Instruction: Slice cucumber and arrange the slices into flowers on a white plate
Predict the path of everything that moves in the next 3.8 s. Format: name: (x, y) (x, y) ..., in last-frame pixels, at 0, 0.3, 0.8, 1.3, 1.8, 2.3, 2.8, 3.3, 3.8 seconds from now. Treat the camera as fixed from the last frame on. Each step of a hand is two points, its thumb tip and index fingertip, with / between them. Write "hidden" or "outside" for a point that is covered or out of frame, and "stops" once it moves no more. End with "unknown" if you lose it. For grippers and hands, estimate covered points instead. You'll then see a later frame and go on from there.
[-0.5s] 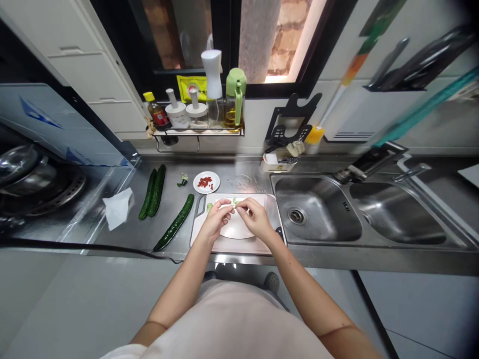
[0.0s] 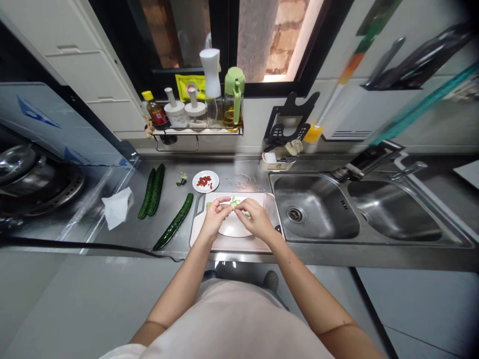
thin cucumber slice: (234, 207) (235, 207) (236, 220) (235, 225) (235, 226) (234, 226) (234, 226) (235, 230) (234, 231)
left hand: (234, 206)/(230, 199) (236, 208)/(234, 202) (237, 221)/(236, 216) (235, 226)/(235, 223) (237, 225)/(235, 223) (233, 227)/(234, 223) stops
right hand: (237, 210)/(235, 212) (238, 212)/(236, 214) (237, 225)/(237, 226) (237, 228)/(236, 230) (239, 227)/(238, 231) (240, 227)/(238, 230) (237, 227)/(239, 231) (238, 230)/(237, 230) (237, 232)/(236, 232)

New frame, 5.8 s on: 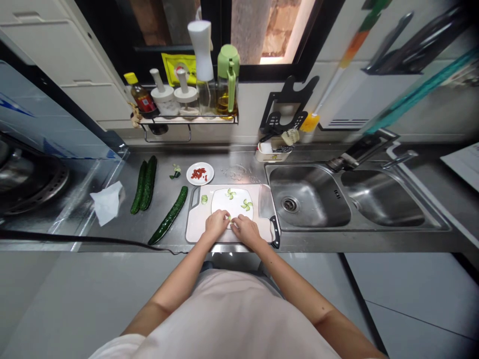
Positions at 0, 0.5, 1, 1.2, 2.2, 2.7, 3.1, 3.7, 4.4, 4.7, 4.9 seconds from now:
thin cucumber slice: (204, 198) (204, 198) (204, 198) (204, 198) (204, 198) (204, 198) (205, 198) (210, 199) (224, 198) (226, 204) (228, 203)
left hand: (229, 219)/(229, 216) (228, 219)/(229, 217) (228, 219)/(229, 217) (229, 219)/(229, 216) (205, 207)/(205, 207) (203, 201)/(200, 201) (203, 202)/(203, 201) (211, 198)/(208, 199) (224, 199)/(221, 198) (226, 201)/(228, 201) (228, 204)/(227, 200)
right hand: (232, 224)/(232, 224) (231, 225)/(232, 223) (232, 225)/(232, 223) (233, 223)/(233, 221) (243, 221)/(239, 223) (245, 221)/(242, 224) (246, 221)/(244, 224) (245, 218)/(241, 221) (229, 198)/(229, 200) (230, 203)/(229, 205) (231, 205)/(231, 209)

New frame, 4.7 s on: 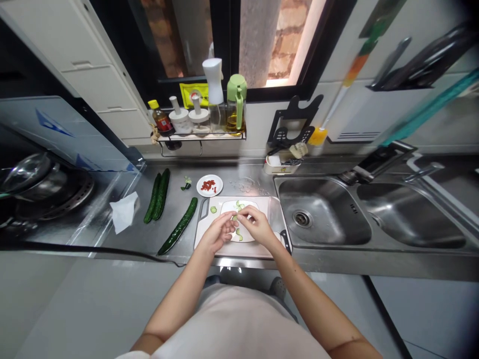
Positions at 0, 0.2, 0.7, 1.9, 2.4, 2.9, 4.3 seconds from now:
thin cucumber slice: (234, 216) (236, 215) (235, 221) (237, 230) stops
left hand: (234, 214)/(236, 214) (236, 217)/(235, 213) (237, 221)/(235, 212) (238, 231)/(234, 228) (236, 234)/(236, 230) (236, 235)/(237, 233) (238, 236)/(234, 236)
right hand: (238, 216)/(237, 217) (239, 217)/(239, 221) (238, 221)/(240, 224) (240, 231)/(240, 232) stops

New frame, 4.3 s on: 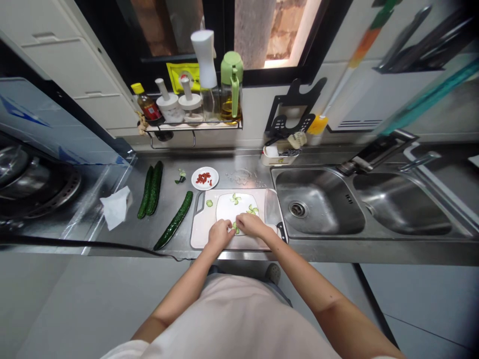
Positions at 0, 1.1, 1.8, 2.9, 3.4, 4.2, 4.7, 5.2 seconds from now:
right hand: (239, 223)/(239, 226) (239, 225)/(239, 226) (240, 224)/(238, 224) (240, 225)/(240, 227) (240, 226)/(239, 227) (242, 224)/(241, 225) (241, 226)/(240, 226) (243, 235)/(241, 237)

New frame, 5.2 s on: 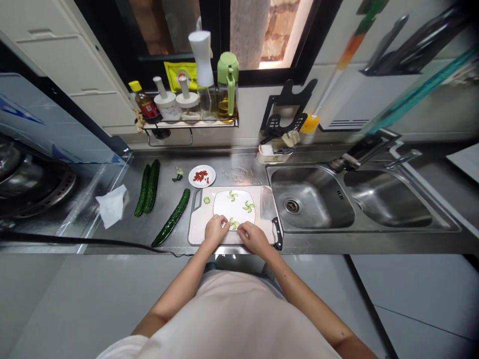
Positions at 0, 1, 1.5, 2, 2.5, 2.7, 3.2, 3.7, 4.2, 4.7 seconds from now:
thin cucumber slice: (207, 199) (207, 199) (206, 201) (207, 201) (221, 200) (225, 204) (229, 201) (226, 205) (223, 204) (222, 205)
left hand: (228, 222)/(227, 223) (207, 202)/(205, 200) (207, 201)/(205, 199) (207, 202)/(206, 200) (221, 201)/(215, 194) (226, 206)/(222, 195) (220, 201)/(218, 202) (224, 199)/(226, 206) (224, 205)/(221, 202) (224, 206)/(221, 203)
right hand: (240, 230)/(238, 232) (250, 227)/(248, 230) (250, 226)/(248, 229) (249, 226)/(248, 230) (238, 205)/(234, 202) (230, 202)/(226, 200) (232, 197)/(232, 200) (230, 202)/(228, 205) (228, 208)/(225, 208) (226, 208)/(224, 209)

